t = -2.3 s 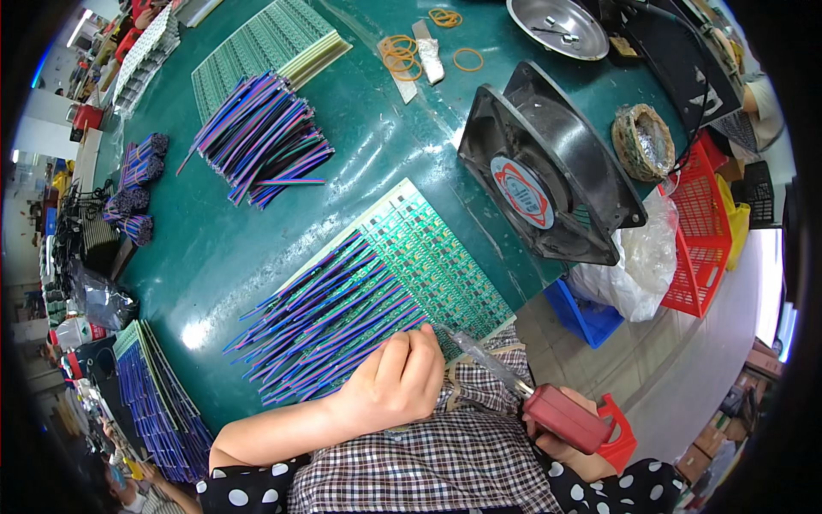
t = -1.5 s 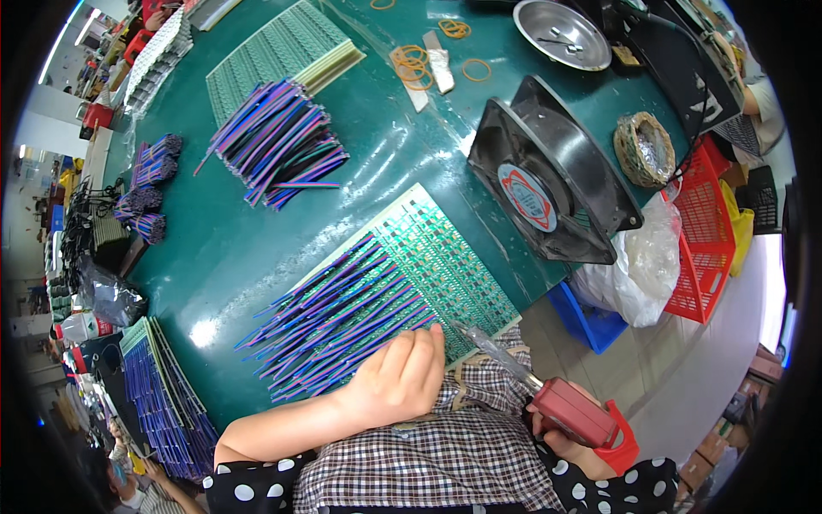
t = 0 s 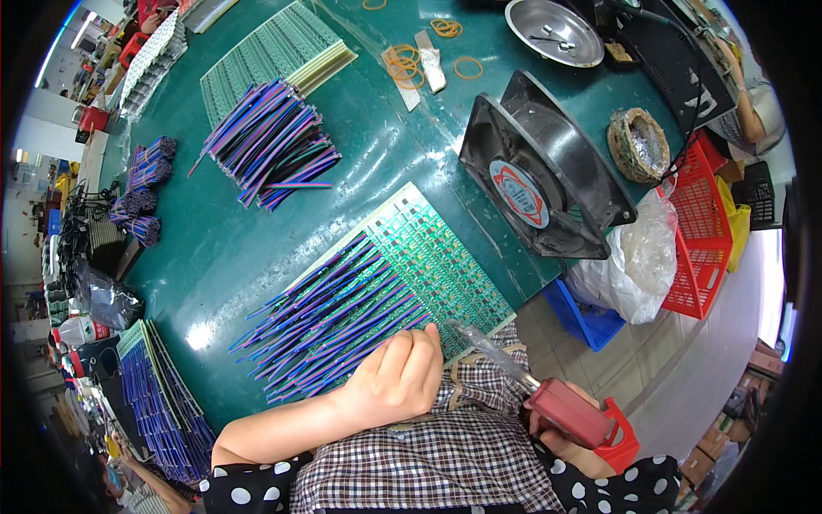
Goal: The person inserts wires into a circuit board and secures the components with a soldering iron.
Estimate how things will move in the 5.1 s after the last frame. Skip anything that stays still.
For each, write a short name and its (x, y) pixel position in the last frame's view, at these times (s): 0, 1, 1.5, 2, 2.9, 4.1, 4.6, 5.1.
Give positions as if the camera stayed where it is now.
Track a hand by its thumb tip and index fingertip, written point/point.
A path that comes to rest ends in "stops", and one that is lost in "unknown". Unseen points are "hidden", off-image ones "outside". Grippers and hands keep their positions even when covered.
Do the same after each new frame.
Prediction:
red soldering gun: (557, 407) (692, 332) (677, 385) (584, 417) (553, 406) (554, 408) (584, 396) (580, 394)
left hand: (415, 348)/(427, 327) (392, 313)/(402, 277) (356, 250)/(364, 233) (422, 355)/(430, 335) (419, 355)/(432, 330) (427, 349)/(431, 334) (427, 352)/(433, 334) (346, 181)/(344, 170)
right hand: (524, 444)/(541, 397) (666, 358)/(682, 326) (648, 411)/(667, 368) (555, 450)/(552, 421) (519, 437)/(539, 389) (519, 442)/(540, 395) (568, 432)/(556, 394) (564, 429)/(549, 391)

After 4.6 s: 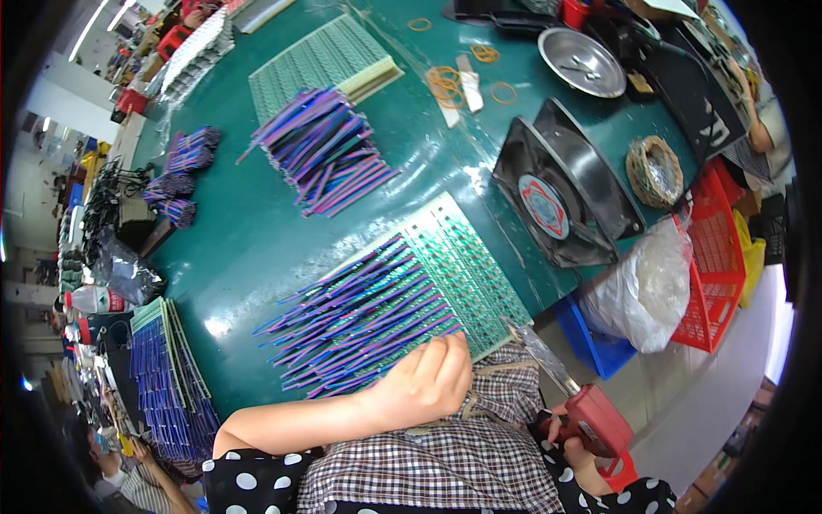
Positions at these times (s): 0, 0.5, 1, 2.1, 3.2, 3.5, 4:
red soldering gun: (590, 411) (585, 409) (587, 409) (564, 424) stops
left hand: (446, 354)/(454, 336) (384, 189)/(384, 178) (366, 218)/(369, 208) (444, 361)/(458, 341) stops
right hand: (572, 444)/(562, 409) (569, 441)/(556, 406) (568, 439)/(558, 407) (533, 456)/(551, 407) (533, 456)/(551, 410) (529, 455)/(548, 413) (538, 457)/(550, 425)

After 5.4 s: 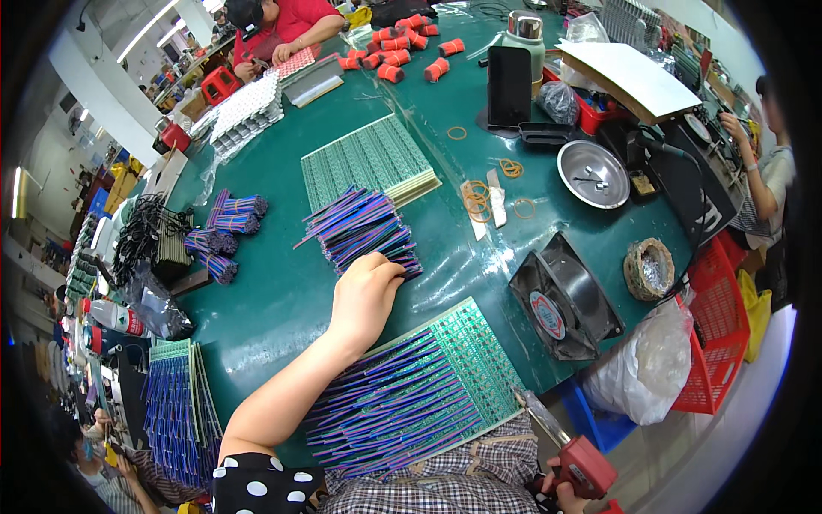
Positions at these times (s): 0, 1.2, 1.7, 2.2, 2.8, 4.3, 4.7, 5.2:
red soldering gun: (581, 460) (551, 405) (564, 425) (555, 481) (536, 483) (568, 469) (577, 442) (587, 432)
green circuit board panel with attached wires: (417, 383) (411, 363) (379, 367) (385, 374) (385, 374) (385, 374) (379, 380) (389, 402)
left hand: (400, 282)/(398, 272) (391, 373)/(392, 365) (420, 427)/(424, 412) (410, 437)/(423, 418) (410, 435)/(422, 418) (418, 435)/(426, 417) (383, 340)/(379, 314) (396, 362)/(393, 329)
right hand: (565, 481)/(567, 449) (552, 430)/(542, 378) (554, 457)/(556, 409) (527, 507)/(532, 477) (501, 509)/(527, 468) (536, 500)/(543, 466) (561, 472)/(563, 437) (570, 460)/(573, 426)

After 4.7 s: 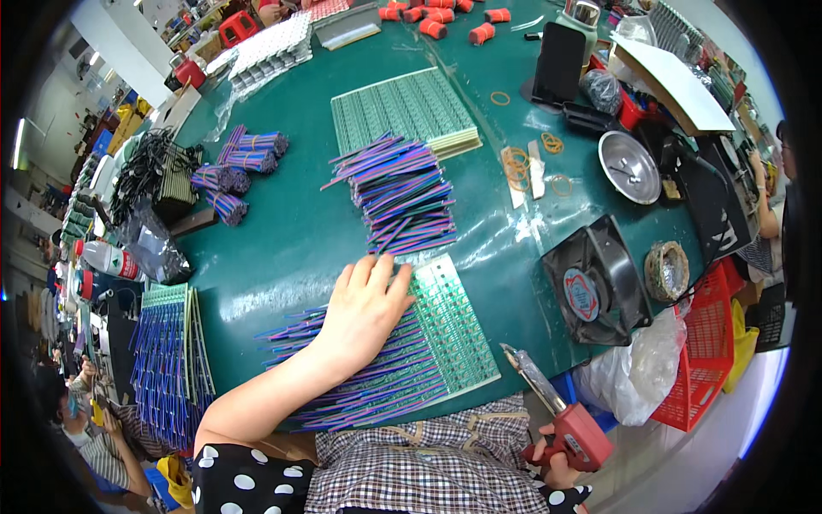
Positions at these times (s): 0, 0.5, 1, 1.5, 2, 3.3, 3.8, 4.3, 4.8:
red soldering gun: (575, 429) (586, 421) (575, 420) (565, 411) (546, 404) (536, 403) (536, 408) (533, 409) (587, 429)
green circuit board panel with attached wires: (392, 342) (401, 366) (411, 364) stops
left hand: (405, 300)/(406, 271) (416, 324)/(419, 289) (441, 252)/(439, 246) (420, 312)/(430, 296) (416, 323)/(429, 301) stops
right hand: (559, 457)/(561, 422) (568, 446)/(572, 413) (561, 447)/(572, 410) (546, 436)/(546, 399) (504, 435)/(529, 385) (500, 432)/(524, 382) (495, 439)/(531, 384) (494, 440)/(523, 391) (543, 461)/(571, 416)

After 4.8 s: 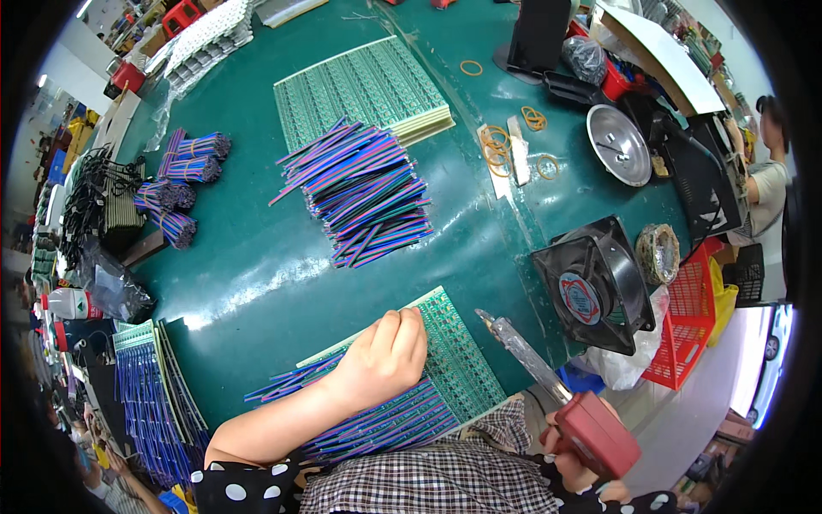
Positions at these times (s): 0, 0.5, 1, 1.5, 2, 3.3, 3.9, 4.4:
red soldering gun: (587, 425) (573, 392) (569, 390) (569, 392) (565, 393) (534, 412) (536, 415) (565, 409)
left hand: (403, 331)/(412, 310) (376, 258)/(367, 244) (351, 309)/(360, 283) (350, 311)/(361, 299) (381, 306)/(394, 303) (404, 340)/(415, 323) stops
right hand: (548, 462)/(569, 410) (540, 425)/(545, 384) (538, 423)/(538, 388) (537, 424)/(537, 392) (532, 426)/(534, 391) (493, 443)/(517, 390) (494, 444)/(523, 391) (525, 435)/(548, 384)

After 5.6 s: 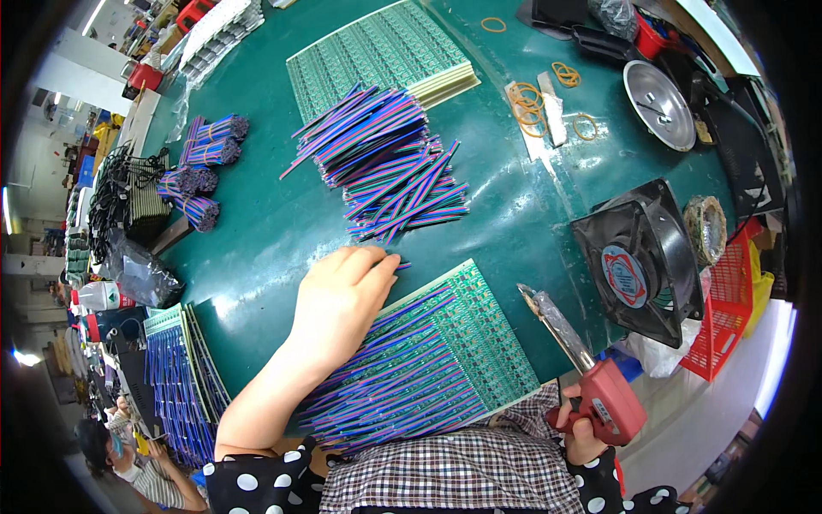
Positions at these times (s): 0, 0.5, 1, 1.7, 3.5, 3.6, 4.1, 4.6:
red soldering gun: (604, 393) (599, 398) (574, 406) (559, 403) (598, 404) (597, 402) (595, 402) (580, 411)
multicolored ribbon wire: (396, 269) (455, 309) hidden hidden hidden hidden hidden hidden
multicolored ribbon wire: hidden hidden hidden hidden (446, 189) (440, 185) (426, 288) hidden
left hand: (385, 283)/(387, 265) (447, 325)/(453, 310) (434, 330)/(450, 305) (437, 326)/(444, 306) (448, 196)/(444, 183) (448, 188)/(446, 175) (427, 287)/(432, 276) (444, 336)/(458, 314)
right hand: (578, 428)/(585, 379) (577, 430)/(575, 384) (534, 427)/(553, 389) (514, 428)/(546, 378) (563, 435)/(587, 376) (560, 435)/(587, 377) (557, 435)/(583, 379) (542, 440)/(567, 389)

